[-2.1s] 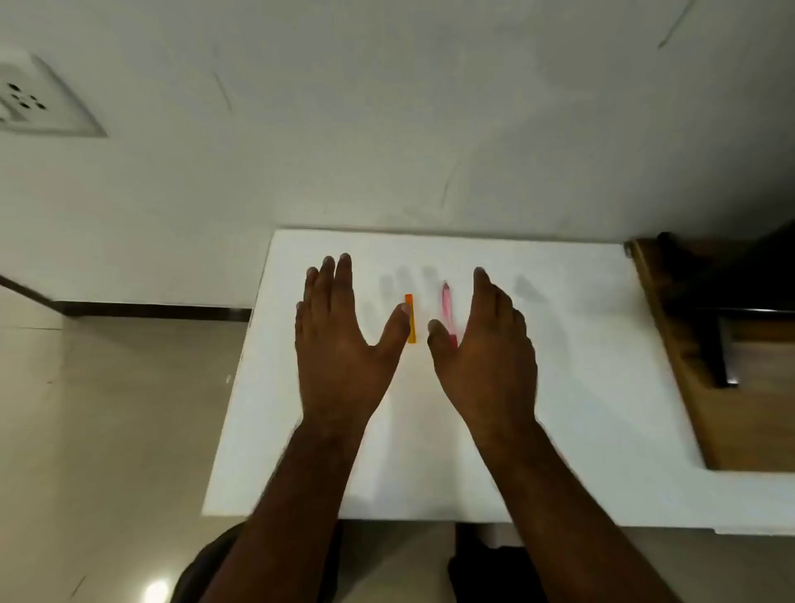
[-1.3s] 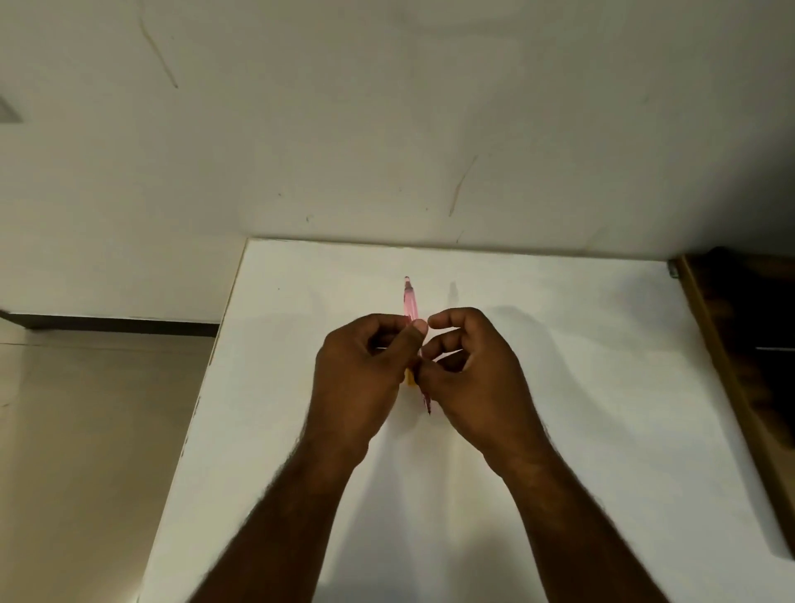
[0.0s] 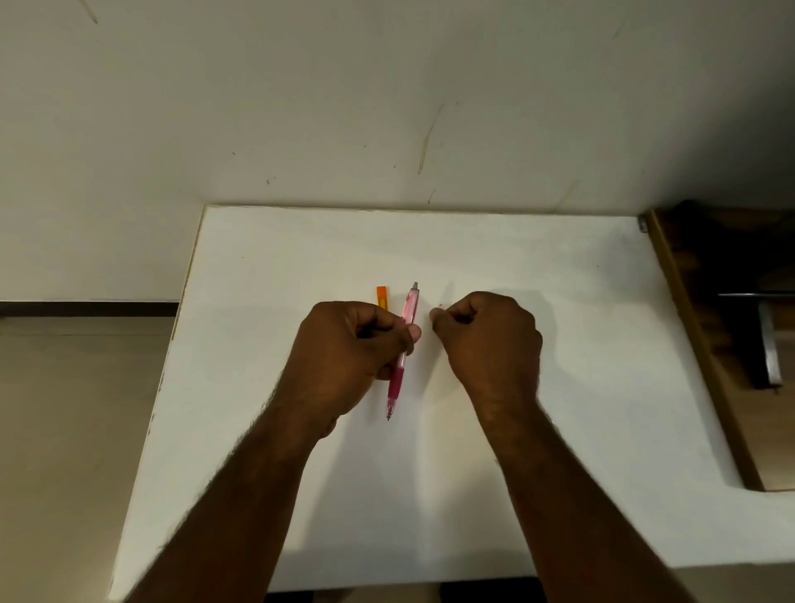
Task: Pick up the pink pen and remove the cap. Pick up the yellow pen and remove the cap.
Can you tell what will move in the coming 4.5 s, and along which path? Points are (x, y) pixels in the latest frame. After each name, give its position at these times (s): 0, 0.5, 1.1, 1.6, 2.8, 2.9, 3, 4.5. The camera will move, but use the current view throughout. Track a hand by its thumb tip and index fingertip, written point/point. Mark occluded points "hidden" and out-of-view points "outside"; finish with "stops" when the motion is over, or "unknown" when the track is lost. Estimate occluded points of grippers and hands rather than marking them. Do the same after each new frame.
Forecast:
pink mechanical pencil: (401, 353) (398, 361) (396, 359) (399, 363) (418, 351) (425, 351) (424, 356) (413, 369)
yellow lead refill tube: (384, 315) (384, 315) (384, 315) (384, 315) (384, 315) (384, 315) (384, 315) (336, 319)
small orange cap: (381, 291) (381, 291) (381, 291) (381, 291) (381, 291) (381, 291) (381, 291) (404, 305)
left hand: (416, 325)/(412, 337) (415, 333)/(410, 347) (412, 335)/(410, 347) (419, 336)/(416, 346) (414, 325)/(410, 335) (392, 312)/(383, 328) (384, 310)/(368, 320) (360, 320)/(355, 313)
right hand: (438, 302)/(449, 322) (430, 300)/(451, 321) (423, 281)/(418, 299) (437, 277)/(427, 293) (409, 363)/(425, 348) (406, 363)/(431, 347) (402, 364)/(430, 349) (411, 304)/(413, 299)

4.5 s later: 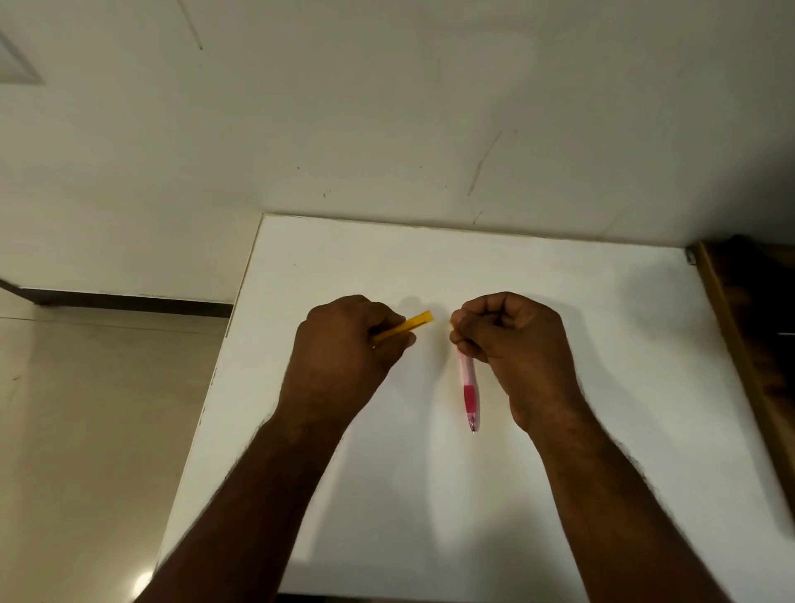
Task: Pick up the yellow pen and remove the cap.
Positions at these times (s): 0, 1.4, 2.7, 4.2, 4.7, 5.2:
yellow lead refill tube: (400, 328) (404, 308) (408, 311) (389, 288) (402, 316) (402, 331)
small orange cap: (453, 321) (417, 362) stops
left hand: (412, 331)/(407, 324) (402, 315)/(406, 297) (402, 318)/(408, 300) (386, 292)/(388, 282) (402, 318)/(396, 305) (407, 332)/(401, 315)
right hand: (460, 320)/(462, 315) (440, 322)/(435, 307) (443, 318)/(437, 305) (506, 288)/(526, 278) (506, 287)/(528, 279) (499, 291)/(521, 279)

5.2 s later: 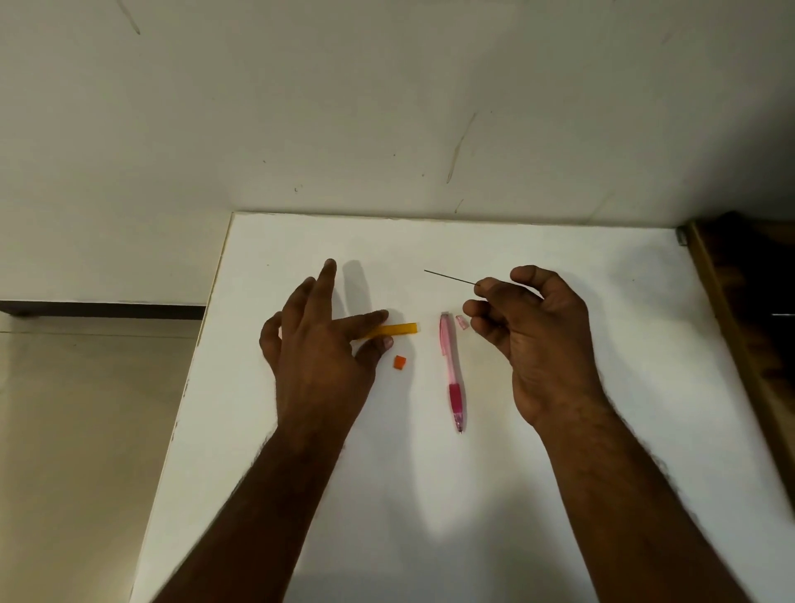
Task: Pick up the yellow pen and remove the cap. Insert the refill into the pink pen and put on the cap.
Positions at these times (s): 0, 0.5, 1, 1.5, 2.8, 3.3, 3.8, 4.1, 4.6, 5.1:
pink mechanical pencil: (452, 372) (452, 372) (452, 372) (452, 372) (404, 302) (411, 302) (405, 300) (403, 301) (405, 294) (397, 292)
thin black pencil lead: (455, 279) (448, 311) (454, 305) (513, 289) (487, 272) (495, 271) (489, 271) (480, 277) (473, 272) (465, 268)
left hand: (389, 332)/(382, 314) (421, 318)/(412, 294) (431, 312)/(431, 311) (477, 341)/(438, 343) (405, 309)/(402, 298) (411, 306)/(407, 303) (407, 306)/(401, 300) (403, 304)/(399, 299) (397, 301)/(400, 288) (392, 298)/(395, 284)
right hand: (482, 284)/(506, 271) (469, 298)/(497, 277) (471, 300)/(462, 305) (530, 286)/(525, 290) (503, 269)/(496, 278) (512, 268)/(503, 275) (507, 266)/(498, 275) (496, 271)/(489, 279) (474, 281)/(463, 280) (505, 311)/(487, 267)

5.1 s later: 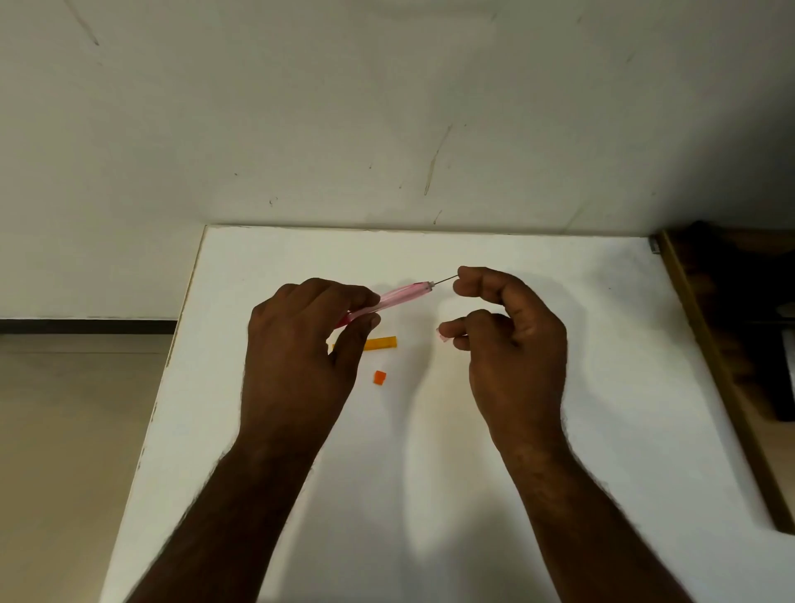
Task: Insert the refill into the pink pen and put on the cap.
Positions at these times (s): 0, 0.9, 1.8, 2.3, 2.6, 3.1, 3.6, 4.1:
pink mechanical pencil: (371, 307) (376, 312) (388, 318) (386, 322) (383, 324) stops
small translucent pink cap: (442, 336) (442, 336) (442, 336) (442, 336) (442, 336) (442, 336) (444, 324) (446, 311)
tiny gray eraser plug: hidden (457, 337) (449, 300) (449, 308) (445, 312) (443, 307) (443, 310) hidden
left hand: (368, 312)/(370, 298) (371, 319)/(373, 307) (385, 323)/(387, 312) (382, 325)/(387, 317) (379, 325)/(384, 316) (378, 325)/(381, 315) (380, 327)/(382, 318) (382, 330)/(385, 320)
right hand: (482, 324)/(463, 279) (458, 335)/(460, 329) (462, 308)/(460, 293) (459, 314)/(458, 301) (452, 322)/(451, 310) (433, 341)/(439, 318) (468, 320)/(451, 311) (456, 314)/(455, 298)

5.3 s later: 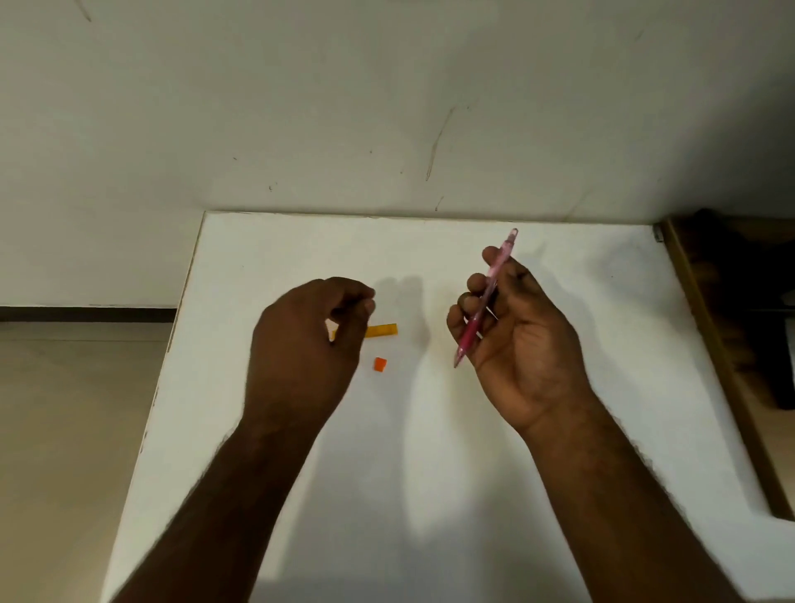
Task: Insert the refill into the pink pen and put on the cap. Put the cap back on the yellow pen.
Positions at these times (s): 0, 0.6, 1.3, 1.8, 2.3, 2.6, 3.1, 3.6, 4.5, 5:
pink mechanical pencil: (484, 301) (449, 357) (453, 364) (453, 364) (453, 364) (453, 364) (453, 364) (448, 355) (496, 317) (499, 317)
yellow lead refill tube: (365, 332) (365, 332) (365, 332) (369, 336) (394, 325) (394, 328) (383, 336) (364, 352) (383, 368) (383, 368)
small orange cap: (379, 364) (379, 364) (382, 361) (404, 335) (428, 308) (426, 309) (396, 313) (366, 319) stops
small translucent pink cap: (513, 235) (439, 299) (440, 298) (440, 298) hidden hidden hidden (439, 298) (557, 278) (561, 281)
left hand: (364, 299)/(369, 293) (361, 327)/(359, 311) (359, 322)/(355, 303) (367, 335)/(364, 328) (394, 335)/(390, 328) (394, 334)/(390, 327) (386, 335)/(374, 338) (380, 331)/(351, 327) (379, 330)/(351, 326) (379, 307)/(348, 294)
right hand: (492, 271)/(477, 257) (436, 323)/(451, 329) (377, 350)/(385, 348) (432, 313)/(438, 312) (434, 306)/(438, 298) (433, 309)/(436, 301) (421, 317)/(420, 294) (433, 332)/(449, 310) (558, 265)/(523, 299) (559, 271)/(528, 302)

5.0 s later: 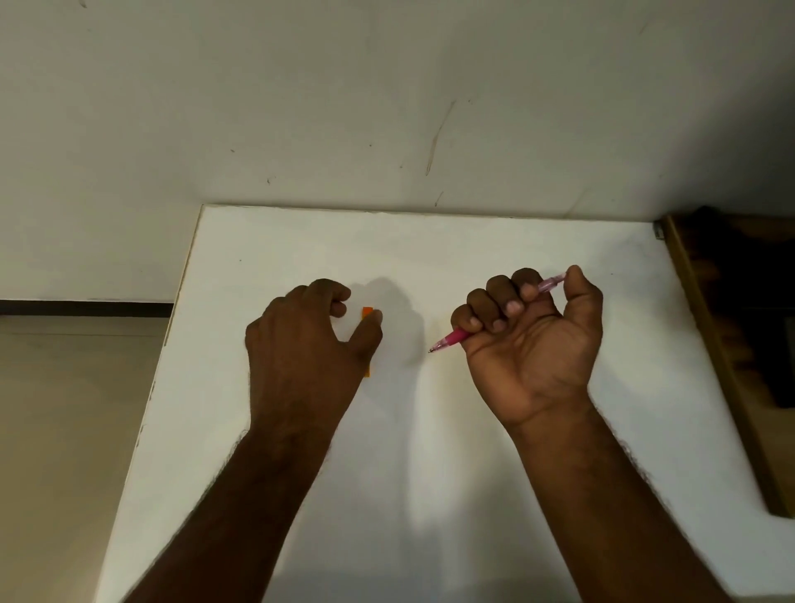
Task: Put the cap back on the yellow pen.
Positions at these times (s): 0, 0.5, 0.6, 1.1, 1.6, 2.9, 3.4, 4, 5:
pink mechanical pencil: (497, 313) (482, 314) (479, 316) (491, 320) (521, 318) (498, 353) (509, 335) (498, 284) (502, 318)
small translucent pink cap: (560, 279) (546, 279) (539, 280) (561, 270) (588, 282) (560, 299) (567, 286) (555, 239) (566, 268)
left hand: (376, 303)/(346, 290) (385, 295)/(361, 278) (384, 294)/(363, 277) (375, 303)/(352, 282) (382, 293)/(363, 270) (394, 336)/(387, 301) (402, 326)/(395, 293) (399, 263)/(392, 240) (397, 308)/(394, 286)
right hand: (558, 268)/(526, 299) (543, 268)/(511, 299) (539, 268)/(510, 300) (560, 256)/(525, 289) (585, 269)/(554, 297) (553, 287)/(521, 321) (562, 272)/(538, 306) (552, 231)/(521, 256) (560, 261)/(535, 294)

